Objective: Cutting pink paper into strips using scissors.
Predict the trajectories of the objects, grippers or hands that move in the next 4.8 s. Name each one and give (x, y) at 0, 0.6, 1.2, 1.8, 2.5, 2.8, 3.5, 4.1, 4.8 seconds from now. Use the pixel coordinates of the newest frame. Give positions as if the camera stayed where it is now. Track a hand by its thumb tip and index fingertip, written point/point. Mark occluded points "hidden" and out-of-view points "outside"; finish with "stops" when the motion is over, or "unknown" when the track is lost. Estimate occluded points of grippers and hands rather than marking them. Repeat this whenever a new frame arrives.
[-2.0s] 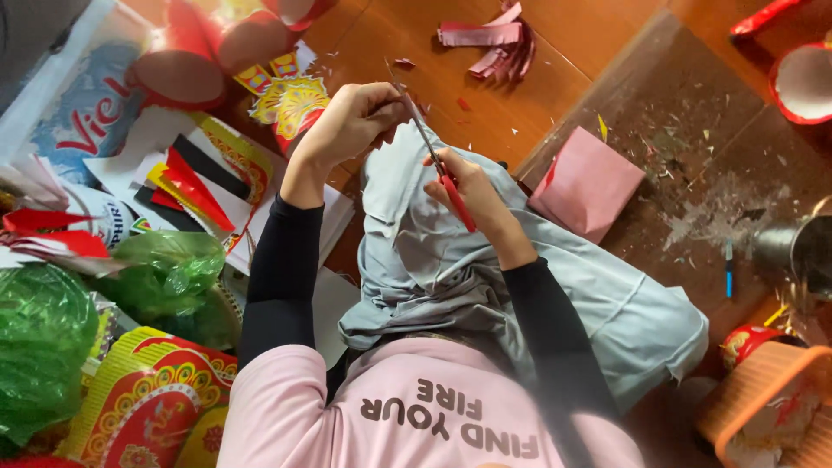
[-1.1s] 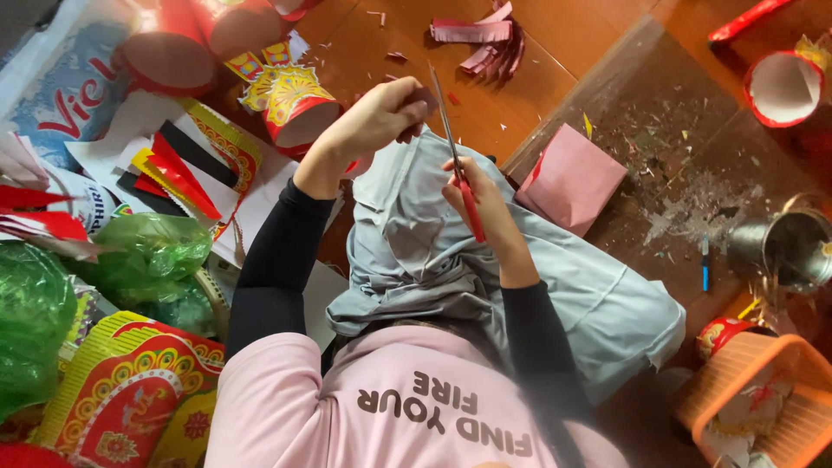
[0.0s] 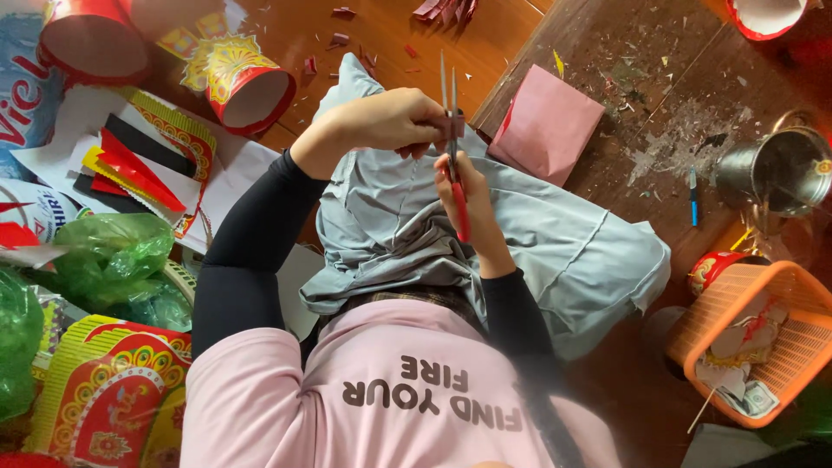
pink paper strip: (445, 129) (451, 130) (457, 130) (463, 134) (466, 131) stops
left hand: (442, 137)/(446, 146) (448, 140)/(442, 157) (453, 137)/(441, 158) (450, 141)/(439, 158) (446, 143)/(436, 165) (446, 144)/(441, 165) (443, 142)/(432, 164) stops

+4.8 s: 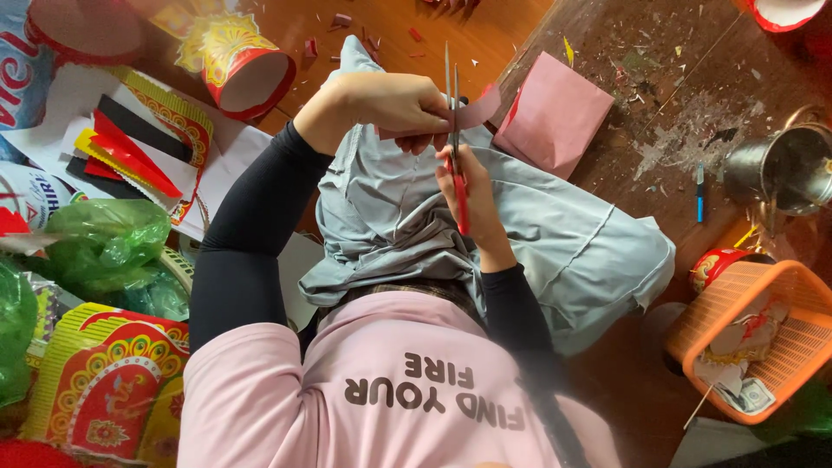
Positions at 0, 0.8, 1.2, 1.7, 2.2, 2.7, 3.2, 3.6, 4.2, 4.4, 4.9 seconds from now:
red-handled scissors: (455, 148) (451, 147) (450, 146) (452, 147) (455, 151) (454, 147) (454, 148) (457, 149) (459, 147) (466, 143) (461, 104)
pink paper strip: (468, 114) (464, 110) (459, 108) (462, 110) (468, 110) (461, 108) (457, 107) (458, 106) (474, 108) (483, 109) (477, 49)
left hand: (446, 131)/(434, 150) (450, 123)/(433, 146) (446, 124)/(432, 146) (451, 121)/(432, 142) (448, 126)/(436, 144) (452, 120)/(429, 142) (443, 124)/(431, 143) (449, 117)/(442, 130) (455, 108)/(453, 114) (462, 106)/(453, 111) (463, 39)/(458, 46)
right hand: (435, 170)/(440, 158) (434, 168)/(437, 157) (431, 167)/(434, 156) (431, 168)/(436, 159) (438, 167)/(437, 171) (439, 167)/(436, 170) (437, 170)/(432, 163) (440, 165)/(435, 162) (441, 162)/(440, 155) (444, 156)/(443, 162) (445, 115)/(444, 120)

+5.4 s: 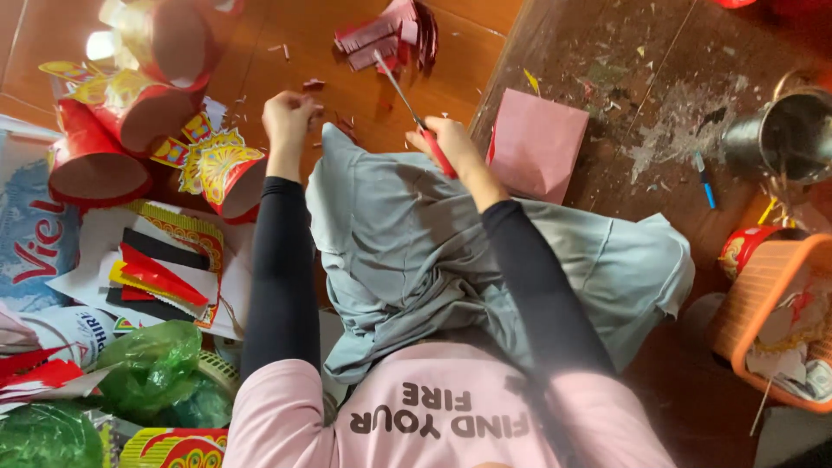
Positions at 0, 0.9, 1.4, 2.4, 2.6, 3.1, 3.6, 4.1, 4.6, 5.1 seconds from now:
red-handled scissors: (419, 124) (537, 168) (537, 175) (510, 190) (505, 195) (497, 202) (495, 199) (500, 187) (489, 182) (484, 180)
folded pink paper sheet: (537, 146) (543, 144) (543, 137) (547, 136) (548, 137) (529, 144) (525, 160) (529, 172) (517, 176) (502, 163)
left hand: (313, 94)/(312, 94) (504, 159)/(477, 162) (503, 159)/(498, 154) (506, 160)/(508, 150) (508, 163)/(510, 147) (500, 123)/(486, 133) (494, 134)/(485, 147) (496, 140)/(489, 154) (487, 131)/(483, 139) (478, 125)/(481, 130)
right hand: (410, 130)/(423, 138) (539, 180)/(547, 162) (523, 187)/(540, 189) (509, 190)/(492, 204) (499, 194)/(491, 209) (492, 206)/(482, 216) (488, 199)/(478, 215) (494, 184)/(482, 198) (480, 185)/(472, 195) (469, 192)/(464, 193)

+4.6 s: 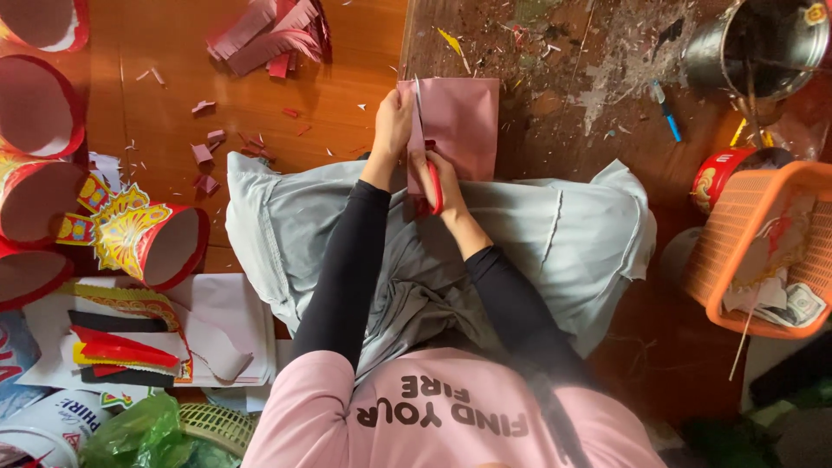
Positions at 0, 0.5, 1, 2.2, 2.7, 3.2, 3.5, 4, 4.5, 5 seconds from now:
red-handled scissors: (425, 146) (414, 150) (318, 225) (317, 233) (339, 232) (344, 226) (330, 240) (339, 230) (345, 229) (345, 225)
folded pink paper sheet: (455, 129) (426, 122) stops
pink paper strip: (412, 137) (397, 131) (234, 181) (268, 244) (303, 222) (313, 219) (316, 215) stops
left hand: (409, 87)/(410, 96) (390, 88)/(396, 92) (224, 181)/(241, 179) (279, 237)/(290, 248) (311, 229)/(310, 243) (312, 233)/(312, 245) stops
right hand: (415, 153)/(412, 164) (401, 168)/(398, 169) (316, 256)/(315, 224) (324, 262)/(327, 256) (336, 259)/(335, 249) (341, 253)/(342, 250) (328, 267)/(325, 254) (335, 257)/(335, 249) (341, 255)/(342, 254) (341, 252)/(344, 250)

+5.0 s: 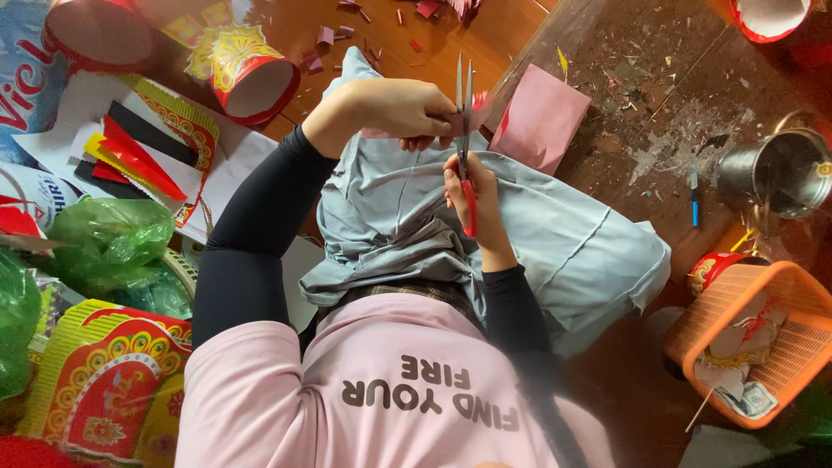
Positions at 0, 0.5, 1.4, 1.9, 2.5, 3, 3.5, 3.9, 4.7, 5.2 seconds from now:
left hand: (451, 132)/(440, 146) (453, 132)/(442, 146) (449, 132)/(441, 148) (450, 130)/(442, 147) (452, 130)/(439, 148) (454, 135)/(444, 149) (458, 131)/(448, 148) (461, 133)/(453, 147) (461, 121)/(453, 136) (462, 119)/(458, 129)

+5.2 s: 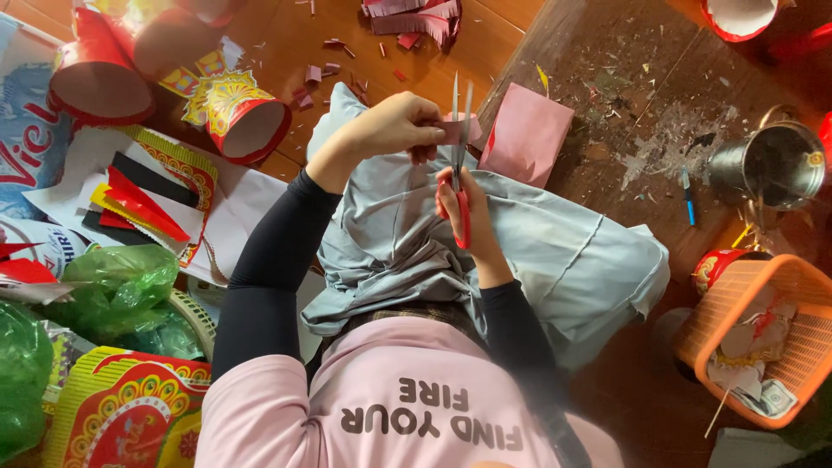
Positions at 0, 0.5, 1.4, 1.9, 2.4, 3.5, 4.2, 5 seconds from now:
red-handled scissors: (458, 166) (455, 164) (446, 119) (509, 150) (560, 174) (516, 213) (515, 193) (519, 192)
folded pink paper sheet: (526, 135) (526, 135) (526, 135) (526, 135) (550, 153) (557, 118) (565, 131) (564, 131)
pink paper strip: (460, 129) (459, 124) (445, 73) (442, 27) stops
left hand: (442, 135)/(440, 145) (452, 131)/(449, 138) (434, 62)/(435, 69) (345, 62)/(326, 37) (513, 157)/(497, 143) (504, 143)/(506, 129) (516, 161)/(525, 150) (472, 128)/(473, 128)
right hand: (441, 185)/(438, 182) (436, 183)/(439, 178) (435, 133)/(436, 134) (488, 141)/(498, 140) (550, 189)/(564, 180) (531, 214)/(497, 225) (509, 195)/(496, 206) (513, 192)/(499, 206)

